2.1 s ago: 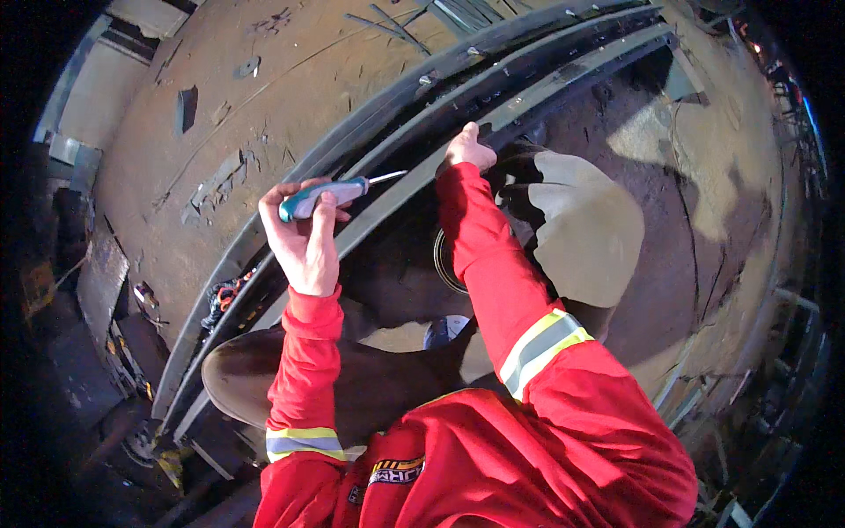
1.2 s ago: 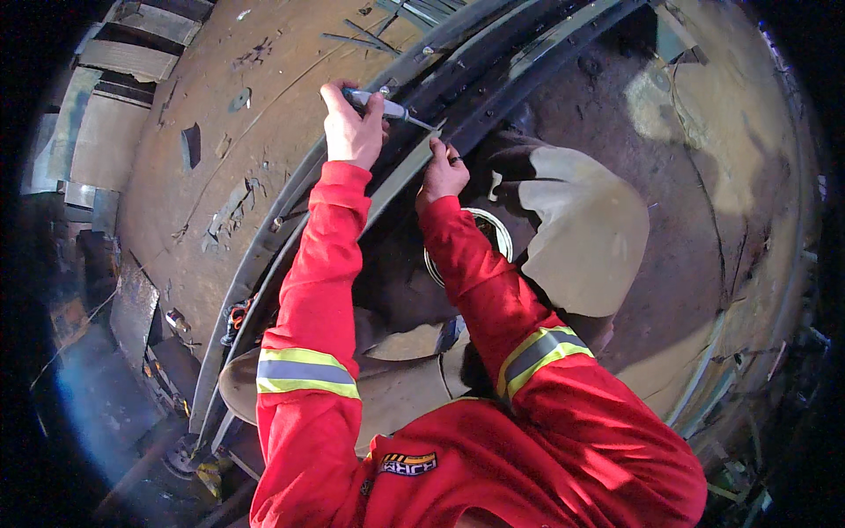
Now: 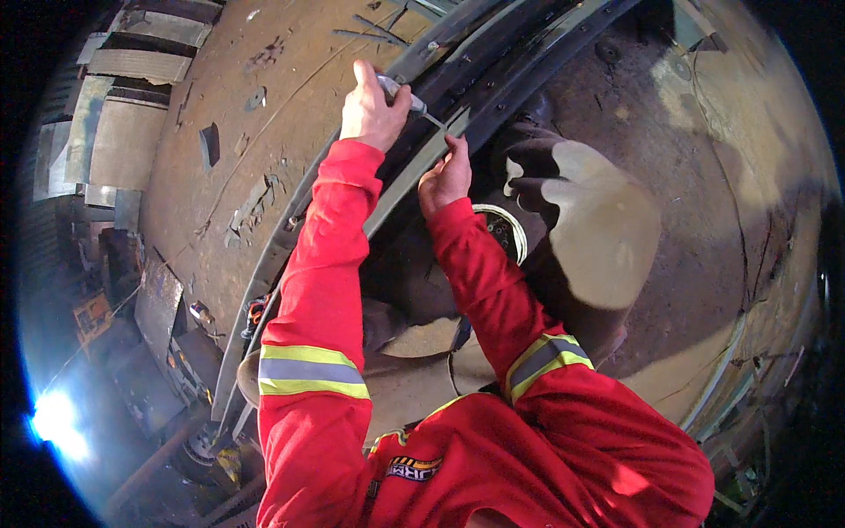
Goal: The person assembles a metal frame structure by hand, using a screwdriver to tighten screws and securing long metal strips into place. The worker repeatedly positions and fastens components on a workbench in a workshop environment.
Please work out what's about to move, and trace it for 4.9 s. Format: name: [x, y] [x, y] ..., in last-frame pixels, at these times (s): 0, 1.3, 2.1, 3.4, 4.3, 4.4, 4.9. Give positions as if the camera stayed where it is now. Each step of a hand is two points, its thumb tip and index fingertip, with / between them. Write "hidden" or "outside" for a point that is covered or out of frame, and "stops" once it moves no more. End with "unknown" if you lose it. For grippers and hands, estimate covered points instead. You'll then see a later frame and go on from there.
screwdriver with teal and white handle: [409, 100] [419, 104] [391, 93] outside [293, 291] [296, 306] [296, 306]
left hand: [411, 86]/[376, 76] [415, 86]/[381, 67] [430, 121]/[434, 111] outside [319, 292]/[315, 284] [283, 281]/[281, 274] [241, 314]/[234, 315]
right hand: [453, 136]/[449, 124] [444, 137]/[452, 117] [457, 139]/[439, 132] [438, 141]/[434, 134] [435, 115]/[442, 113] [412, 138]/[417, 135] [388, 161]/[402, 165]

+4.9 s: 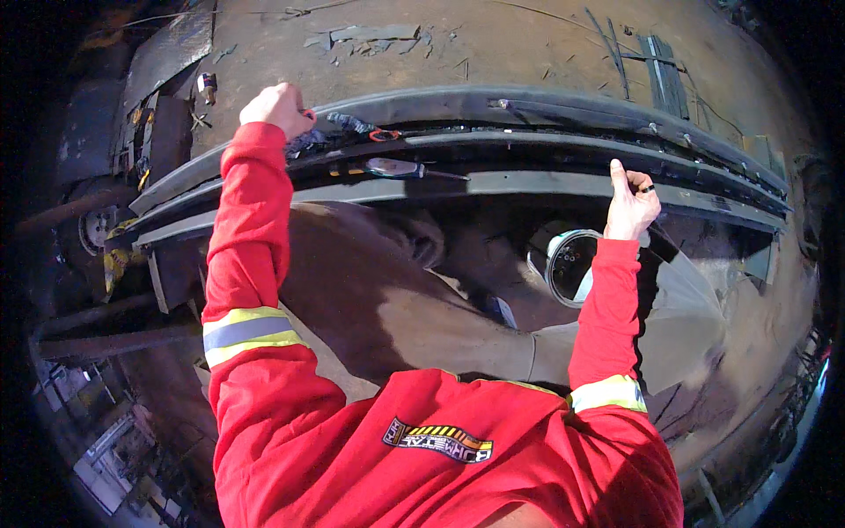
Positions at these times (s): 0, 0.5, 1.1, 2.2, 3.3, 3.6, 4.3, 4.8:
left hand: [310, 118]/[295, 111] [367, 50]/[344, 51] [366, 66]/[372, 63] [331, 53]/[337, 47] [358, 313]/[358, 312] [367, 318]/[365, 317] [374, 299]/[363, 304] [373, 300]/[360, 303]
right hand: [619, 163]/[620, 176] [596, 243]/[597, 254] [544, 251]/[550, 243] [554, 255]/[560, 248] [559, 248]/[564, 246] [562, 257]/[565, 254] [580, 267]/[584, 270] [596, 262]/[597, 269]

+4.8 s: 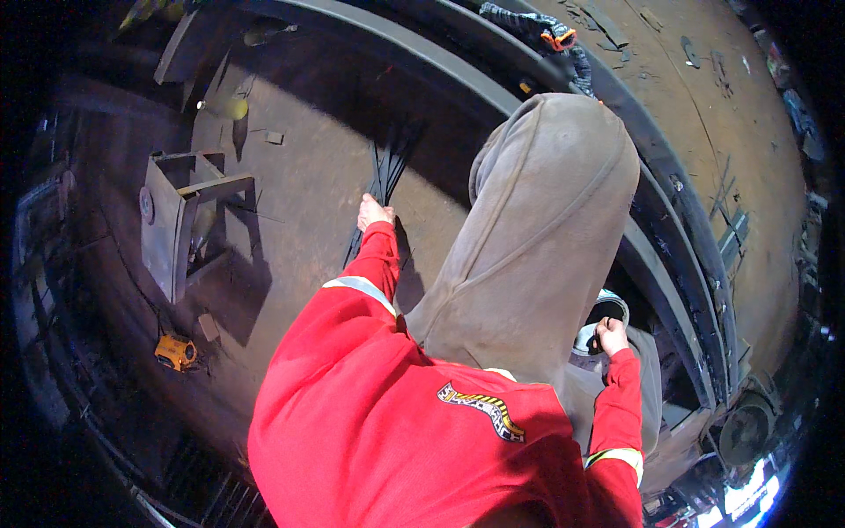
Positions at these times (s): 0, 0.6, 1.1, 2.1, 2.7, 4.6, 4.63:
flat dark metal strip with end holes: [379, 185] [380, 132] [706, 125] [704, 79] [759, 254] [624, 249] [619, 245]
flat dark metal strip with end holes: [383, 187] [385, 136] [699, 167] [776, 243] [756, 322] [661, 281] [656, 277]
left hand: [385, 206]/[371, 200] [374, 173]/[369, 159] [616, 184]/[615, 156] [716, 82]/[720, 70] [708, 273]/[710, 253] [610, 241]/[631, 239] [607, 240]/[630, 237]
right hand: [599, 325]/[596, 331] [645, 313]/[640, 310] [707, 320]/[702, 313] [798, 257]/[792, 255] [766, 340]/[761, 339] [669, 292]/[668, 288] [669, 290]/[668, 287]

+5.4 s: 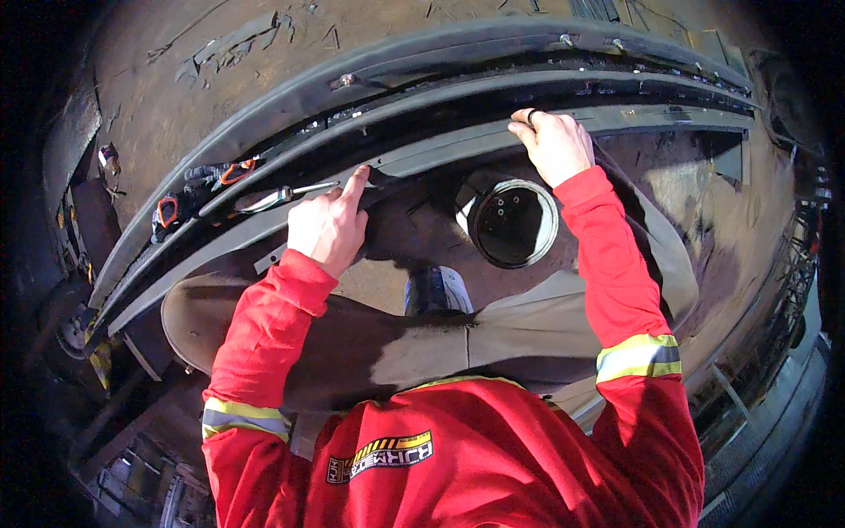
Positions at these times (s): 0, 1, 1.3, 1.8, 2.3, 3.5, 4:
flat dark metal strip with end holes: [363, 207] hidden hidden [434, 173] [500, 98] outside [454, 56]
flat dark metal strip with end holes: [475, 133] [487, 133] [473, 139] [490, 143] [559, 100] hidden hidden
left hand: [357, 213]/[364, 165] [352, 219]/[358, 168] [355, 213]/[358, 170] [355, 189]/[359, 150] [459, 201]/[444, 182] [372, 56]/[367, 25] [377, 127]/[377, 90]
right hand: [515, 125]/[520, 118] [509, 125]/[518, 119] [509, 132]/[520, 122] [565, 141]/[575, 136] [581, 85]/[593, 76] [620, 75]/[607, 80] [610, 89]/[607, 81]

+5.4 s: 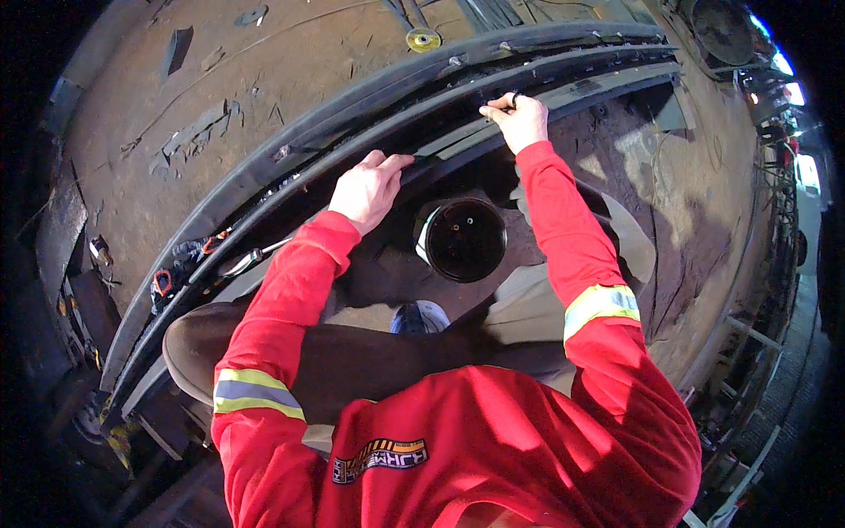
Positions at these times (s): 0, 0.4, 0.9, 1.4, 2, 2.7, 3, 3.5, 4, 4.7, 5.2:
flat dark metal strip with end holes: [452, 137] [451, 136] [422, 155] [404, 165] [403, 165] [403, 161] [401, 161] [402, 159] [396, 166] stops
left hand: [395, 174]/[407, 160] [399, 170]/[410, 156] [342, 214]/[341, 188] [325, 241]/[313, 196] [334, 235]/[310, 196] [329, 206]/[315, 193] [319, 201]/[313, 200] [317, 215]/[318, 205] [313, 224]/[314, 211] stops

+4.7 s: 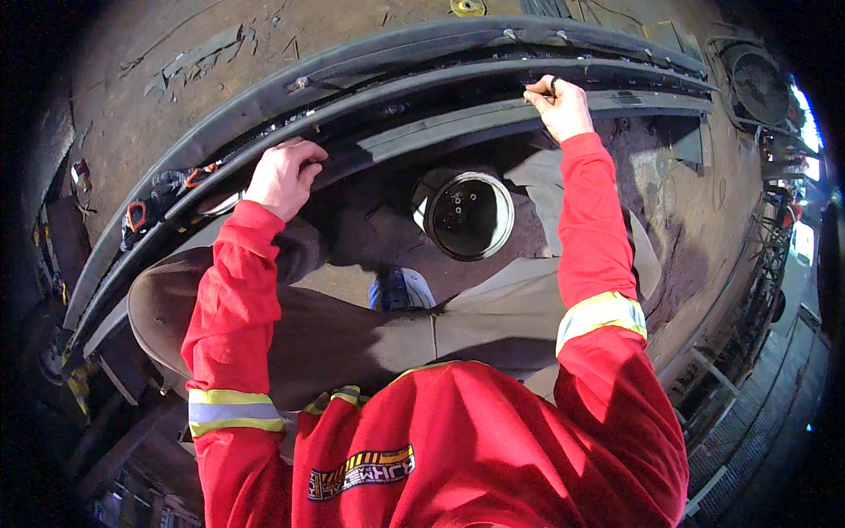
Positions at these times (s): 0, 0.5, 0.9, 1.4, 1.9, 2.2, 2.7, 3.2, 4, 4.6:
right hand: [527, 93]/[527, 89] [524, 94]/[526, 90] [524, 93]/[528, 90] [523, 96]/[529, 94] [520, 95]/[526, 93] [519, 95]/[524, 90] [520, 87]/[523, 80] [525, 93]/[523, 86] [536, 108]/[529, 96] [535, 108]/[526, 95]

